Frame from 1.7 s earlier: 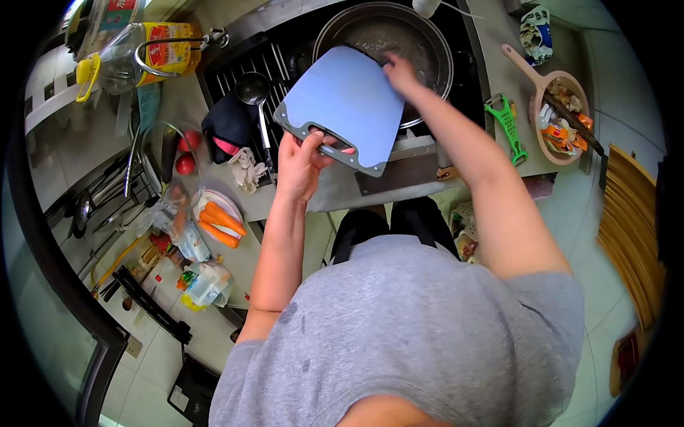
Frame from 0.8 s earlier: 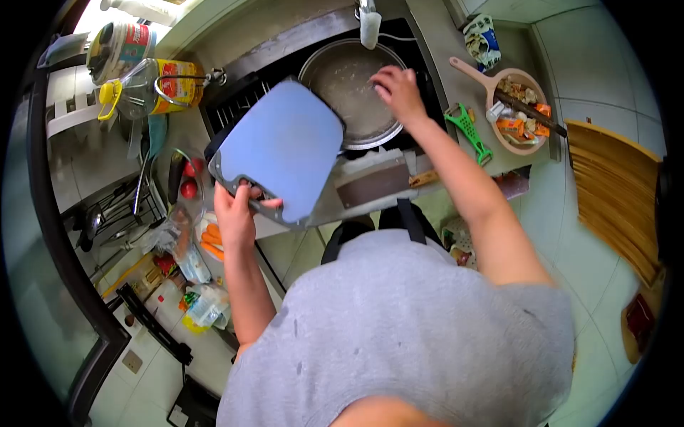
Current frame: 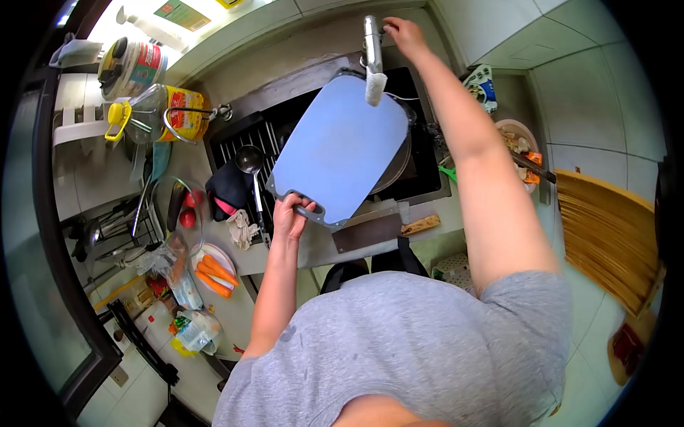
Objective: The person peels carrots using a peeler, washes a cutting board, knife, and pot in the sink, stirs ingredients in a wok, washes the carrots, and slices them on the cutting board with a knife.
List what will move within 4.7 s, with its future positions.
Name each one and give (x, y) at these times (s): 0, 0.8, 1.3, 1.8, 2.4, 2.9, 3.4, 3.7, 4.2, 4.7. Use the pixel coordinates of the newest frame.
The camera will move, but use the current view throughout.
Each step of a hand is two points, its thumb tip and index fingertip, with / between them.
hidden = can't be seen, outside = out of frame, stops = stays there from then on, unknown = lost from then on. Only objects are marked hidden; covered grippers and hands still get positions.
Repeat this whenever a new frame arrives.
blue cutting board: (340, 148) (333, 153) (369, 139) (333, 157) (267, 195) (214, 233) (226, 244) (252, 251) (239, 345) (246, 324)
left hand: (300, 199)/(296, 193) (294, 189)/(294, 179) (309, 137)/(309, 131) (272, 161)/(273, 152) (230, 209)/(230, 199) (147, 297)/(147, 289) (202, 347)/(198, 341) (228, 328)/(219, 324) (247, 375)/(249, 372) (247, 348)/(247, 346)
right hand: (383, 28)/(385, 20) (352, 99)/(358, 102) (421, 113)/(419, 112) (389, 120)/(386, 116) (389, 39)/(382, 25) (363, 165)/(354, 155) (276, 217)/(267, 214) (303, 224)/(293, 222) (250, 344)/(248, 337) (263, 322)/(263, 315)

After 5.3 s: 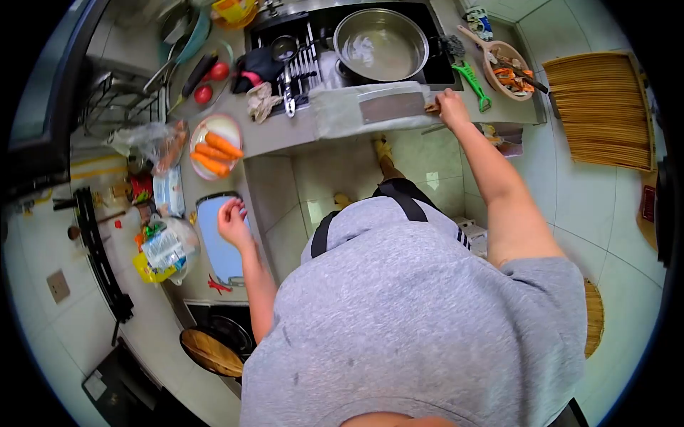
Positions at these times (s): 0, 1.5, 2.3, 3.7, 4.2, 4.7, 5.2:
steel wool scourer: (453, 48) hidden (377, 50) (364, 42) (403, 42) (398, 55) (396, 50)
cleaver with wooden handle: (402, 106) (353, 42) (370, 40) (371, 35) (367, 33) (368, 43) (357, 36)
left hand: (233, 206)/(232, 201) (345, 50)/(361, 60) (358, 43)/(371, 54) (356, 43)/(369, 50) (366, 51)/(356, 47) (358, 66)/(354, 57) (346, 61)/(343, 52)
right hand: (442, 108)/(440, 100) (441, 41)/(436, 27) (384, 47)/(376, 35) (379, 41)/(366, 31) (407, 43)/(402, 32) (402, 51)/(393, 44) (398, 50)/(392, 41)

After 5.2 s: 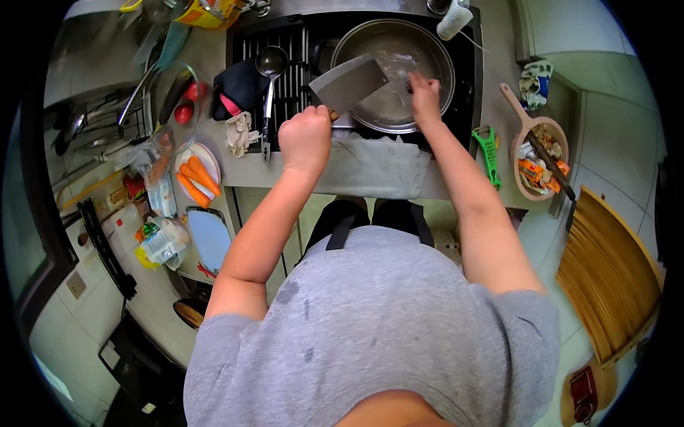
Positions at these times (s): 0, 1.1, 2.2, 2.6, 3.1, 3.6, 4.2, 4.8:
steel wool scourer: (411, 84) (410, 101) (457, 174) stops
cleaver with wooden handle: (346, 90) (210, 235) stops
green peeler: (488, 156) (488, 156) (488, 156) (484, 151) (554, 134) (551, 141) (548, 131) (550, 147)
left hand: (323, 129)/(321, 117) (229, 253)/(224, 256) (278, 181)/(282, 174) (299, 172)/(305, 169) (334, 155)/(345, 151) (327, 156)/(334, 153) stops
right hand: (413, 89)/(409, 73) (414, 103)/(414, 86) (467, 179)/(482, 168) (487, 174)/(497, 161) (554, 152)/(563, 148) (558, 166)/(567, 157) (556, 157)/(564, 145) (560, 165)/(566, 158)

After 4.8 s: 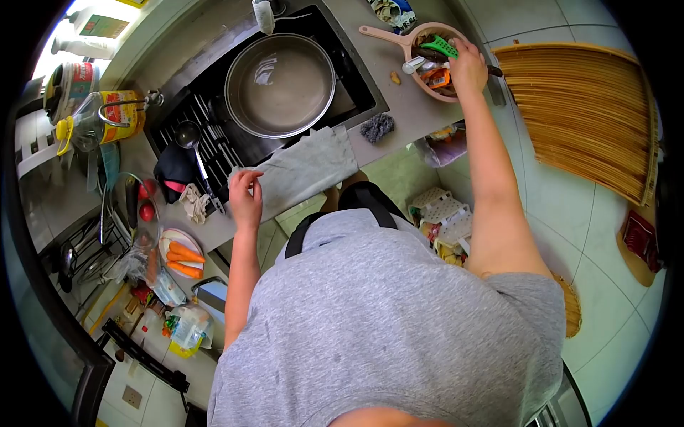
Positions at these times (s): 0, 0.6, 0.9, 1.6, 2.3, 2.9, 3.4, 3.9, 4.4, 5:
green peeler: (439, 46) (449, 57) stops
large steel pot: (280, 85) (280, 85) (280, 85) (278, 87) (263, 95) (242, 105) (221, 116) (214, 126) (226, 115) (204, 126)
left hand: (255, 180)/(259, 175) (255, 180)/(260, 174) (252, 171)/(255, 164) (221, 104)/(211, 117) (191, 78)/(201, 79) (166, 61)/(174, 64) (132, 67)/(143, 69) (115, 124)/(128, 120) (172, 28)/(175, 34) outside
right hand: (456, 52)/(457, 42) (390, 101)/(386, 94) (461, 71)/(464, 62) (335, 67)/(342, 68) (338, 71)/(336, 82) (322, 79)/(321, 89) (314, 88)/(313, 99) (312, 77)/(307, 94) (313, 104)/(310, 110) (278, 140)/(278, 142)

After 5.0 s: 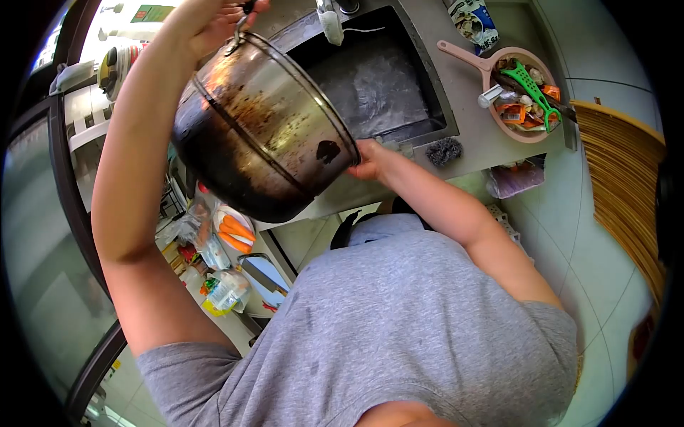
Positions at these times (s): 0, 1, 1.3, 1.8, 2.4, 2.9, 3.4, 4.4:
large steel pot: (267, 128) (350, 94) (353, 95) (322, 101) (322, 101) (330, 94) (303, 96) (341, 94)
left hand: (245, 3)/(248, 3) (285, 114)/(284, 112) (287, 118)/(282, 115) (308, 62)/(332, 58) (272, 124)/(254, 123) (256, 97)/(259, 99) (248, 15)/(251, 3) (277, 105)/(276, 105)
right hand: (344, 144)/(343, 147) (383, 23)/(386, 19) outside (327, 46)/(339, 56) (395, 63)/(395, 42) (403, 47)/(404, 45) (390, 106)/(392, 105) (411, 78)/(418, 63)

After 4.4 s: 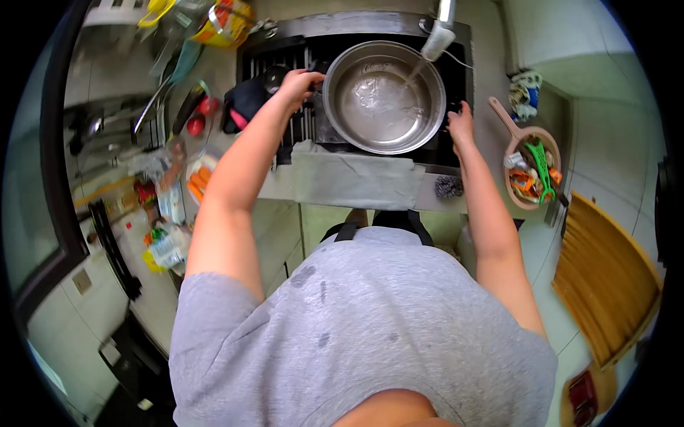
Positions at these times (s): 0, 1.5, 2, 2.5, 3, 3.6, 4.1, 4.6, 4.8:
large steel pot: (384, 97) (364, 126) stops
round wooden wok lid: hidden (201, 348) (201, 338) (233, 388) (272, 402) (283, 401) (284, 401) (277, 400) (276, 400)
long metal wok ladle: hidden (233, 335) (233, 335) (211, 342) (216, 348) (202, 341) (221, 361) (213, 346) (205, 344)
left hand: (323, 77)/(321, 77) (207, 338)/(208, 341) (203, 332)/(206, 331) (239, 387)/(242, 384) (280, 400)/(284, 399) (290, 400)/(294, 397) (291, 400)/(296, 397) (285, 399)/(289, 396) (283, 399)/(287, 397)
right hand: (449, 113)/(459, 103) (278, 243)/(280, 238) (240, 340)/(226, 335) (221, 339)/(212, 337) (229, 350)/(223, 346) (218, 344)/(214, 338) (226, 367)/(222, 361) (231, 351)/(228, 344) (221, 347)/(219, 342)

